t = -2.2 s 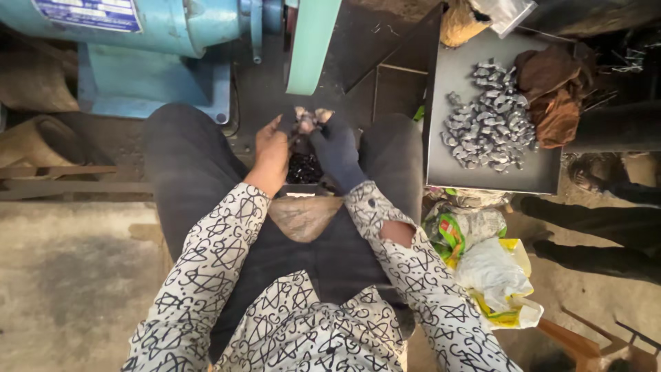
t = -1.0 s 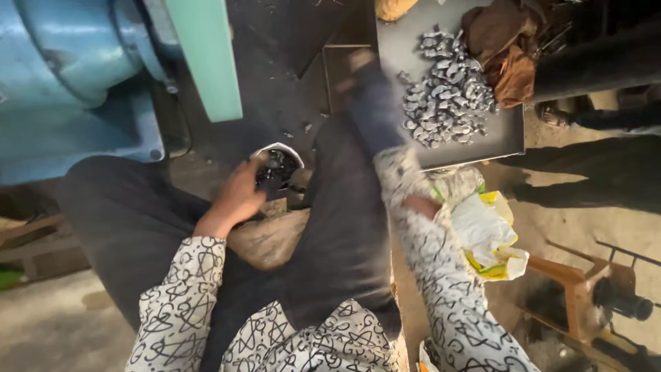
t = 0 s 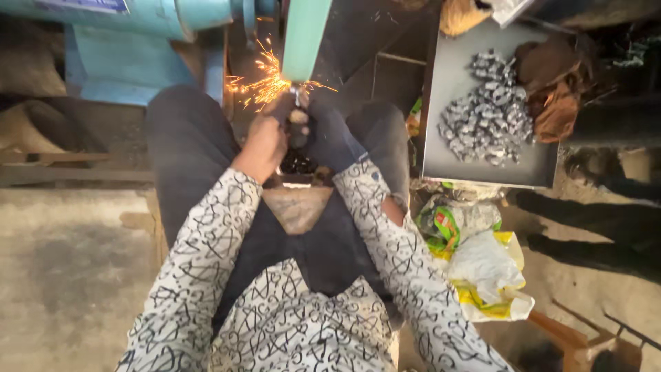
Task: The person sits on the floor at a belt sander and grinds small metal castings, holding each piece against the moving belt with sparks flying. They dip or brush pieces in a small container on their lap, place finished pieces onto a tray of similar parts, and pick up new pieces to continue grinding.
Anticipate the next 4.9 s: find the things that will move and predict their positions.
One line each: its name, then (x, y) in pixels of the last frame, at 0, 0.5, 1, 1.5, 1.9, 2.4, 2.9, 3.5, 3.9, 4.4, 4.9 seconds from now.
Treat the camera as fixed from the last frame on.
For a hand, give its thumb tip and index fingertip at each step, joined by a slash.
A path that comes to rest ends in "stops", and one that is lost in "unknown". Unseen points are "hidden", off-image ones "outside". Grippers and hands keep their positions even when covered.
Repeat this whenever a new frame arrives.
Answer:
small metal casting: (296, 93) (288, 130) (316, 90) (297, 113) (307, 87) (298, 95) (368, 95) (448, 95) stops
small metal casting: hidden hidden hidden hidden hidden hidden hidden hidden (288, 129) (299, 96) (293, 115)
left hand: (289, 97)/(302, 97) (285, 118)/(290, 113) (305, 109)/(314, 95) (287, 104)/(296, 102) (296, 113)/(300, 94) (293, 107)/(300, 96) (301, 163)/(310, 130) (302, 133)/(311, 116) (284, 115)/(283, 106) (290, 100)/(302, 92) (279, 102)/(282, 95)
right hand: (302, 98)/(300, 103) (300, 129)/(304, 109) (321, 91)/(312, 91) (304, 111)/(297, 127) (314, 92)/(313, 90) (303, 108)/(297, 115) (391, 105)/(410, 86) (375, 87)/(375, 81) (297, 126)/(293, 126) (303, 101)/(298, 102) (303, 113)/(298, 116)

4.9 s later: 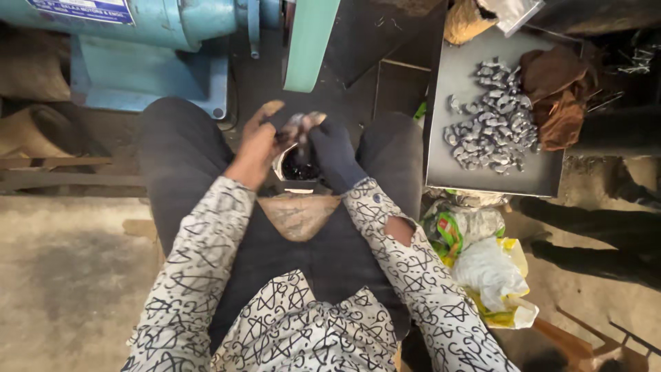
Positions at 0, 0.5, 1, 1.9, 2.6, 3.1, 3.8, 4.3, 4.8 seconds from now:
small metal casting: (296, 122) (311, 124) (312, 97) (309, 122) hidden hidden hidden hidden hidden
small metal casting: hidden hidden hidden hidden (295, 129) (299, 100) (308, 103) (315, 115) (308, 108)
left hand: (283, 109)/(286, 102) (301, 127)/(306, 108) (294, 107)/(301, 101) (306, 140)/(310, 118) (285, 119)/(286, 108) (290, 101)/(303, 97) (296, 112)/(303, 100) (305, 132)/(309, 103) (291, 117)/(297, 103)
right hand: (307, 120)/(301, 123) (317, 120)/(308, 131) (318, 94)/(313, 101) (325, 136)/(328, 120) (289, 140)/(293, 134) (307, 100)/(302, 105) (313, 105)/(307, 111) (322, 119)/(316, 118) (312, 105)/(312, 100)

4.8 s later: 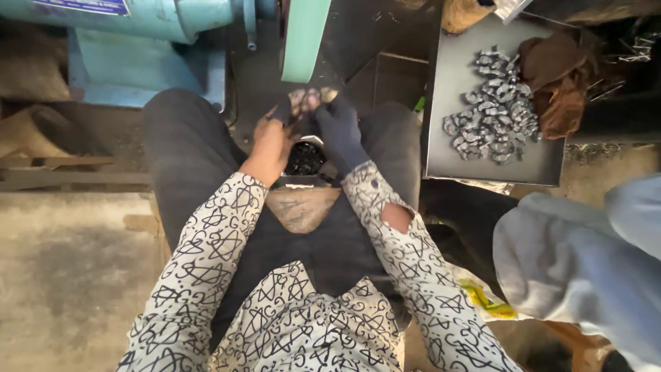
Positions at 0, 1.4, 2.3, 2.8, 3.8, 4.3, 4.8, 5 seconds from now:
small metal casting: hidden hidden (296, 93) (298, 112) (306, 106) (305, 107) (308, 112) (348, 108)
left hand: (289, 111)/(295, 96) (302, 169)/(317, 139) (285, 103)/(298, 102) (286, 117)/(294, 112) (290, 110)/(295, 99) (298, 130)/(305, 97) (295, 139)/(300, 112) (297, 188)/(327, 160)
right hand: (310, 98)/(310, 93) (443, 106)/(447, 94) (301, 100)/(295, 106) (301, 124)/(314, 115) (309, 101)/(307, 99) (311, 120)/(307, 124) (332, 122)/(338, 108) (433, 111)/(448, 88)

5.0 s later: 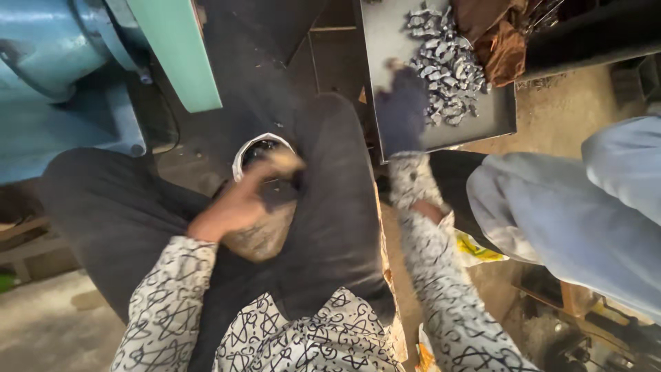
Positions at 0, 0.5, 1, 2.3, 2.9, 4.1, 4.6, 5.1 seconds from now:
small metal casting: (284, 115) (393, 72) (393, 72) (393, 72) (393, 72) hidden hidden hidden
small metal casting: hidden (240, 132) (228, 108) (238, 133) (244, 125) hidden hidden hidden
small metal casting: hidden hidden hidden hidden hidden (238, 142) (228, 124) (233, 113)
left hand: (259, 203)/(282, 167) (232, 138)/(226, 115) (216, 118)/(229, 111) (226, 125)/(231, 118) (243, 135)/(238, 111) (223, 138)/(221, 120) (222, 141)/(228, 121) (229, 126)/(239, 118)
right hand: (377, 89)/(386, 61) (250, 119)/(246, 124) (235, 107)/(231, 113) (243, 141)/(246, 130) (254, 132)/(251, 131) (248, 135)/(242, 137) (239, 127)/(226, 131) (242, 126)/(231, 126)

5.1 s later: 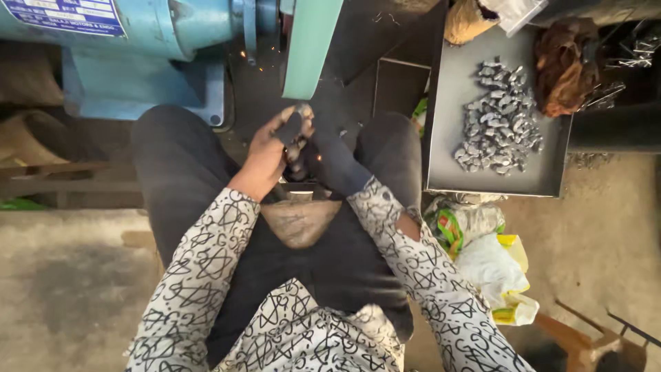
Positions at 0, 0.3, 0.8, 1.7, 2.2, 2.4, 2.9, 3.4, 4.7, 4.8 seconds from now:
small metal casting: (302, 110) (283, 145) (316, 100) (315, 111) (301, 108) hidden hidden hidden hidden hidden
small metal casting: hidden hidden hidden hidden hidden hidden hidden (295, 135) (315, 100) (319, 105)
left hand: (295, 120)/(306, 115) (284, 131)/(292, 123) (310, 121)/(316, 99) (302, 126)/(311, 110) (292, 117)/(293, 105) (297, 154)/(304, 124) (287, 189)/(300, 159) (285, 127)/(288, 111) (304, 121)/(310, 102) (309, 122)/(313, 103)
right hand: (306, 123)/(295, 121) (295, 143)/(295, 131) (322, 101)/(316, 99) (326, 117)/(321, 119) (300, 126)/(298, 127) (337, 136)/(344, 121) (462, 80)/(464, 75) (299, 136)/(291, 141) (323, 97)/(314, 101) (327, 106)/(317, 114)

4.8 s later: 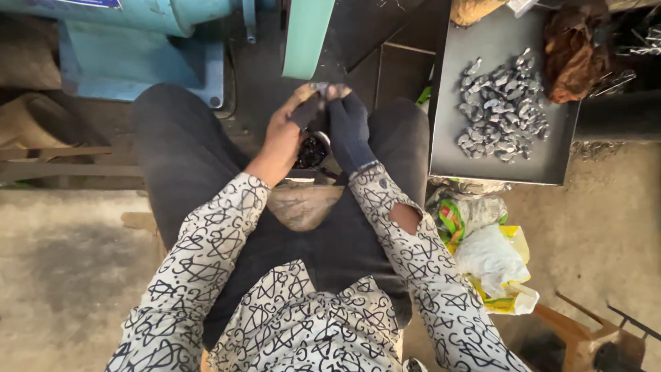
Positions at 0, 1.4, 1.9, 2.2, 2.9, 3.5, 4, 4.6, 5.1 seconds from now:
small metal casting: (320, 88) (299, 89) hidden hidden hidden hidden hidden hidden hidden
small metal casting: hidden hidden hidden (366, 79) (302, 87) (303, 112) (324, 82) (311, 85) (300, 90)
left hand: (310, 105)/(314, 86) (299, 108)/(305, 92) (358, 196)/(371, 173) (335, 128)/(343, 95) (293, 99)/(305, 97) (290, 109)/(297, 106) (312, 102)/(320, 85) (293, 92)/(302, 86) (296, 108)/(305, 92)
right hand: (328, 90)/(319, 98) (305, 113)/(305, 111) (459, 74)/(464, 66) (376, 82)/(377, 71) (314, 94)/(305, 99) (303, 122)/(310, 102) (333, 84)/(320, 82) (319, 83)/(315, 85) (305, 108)/(300, 113)

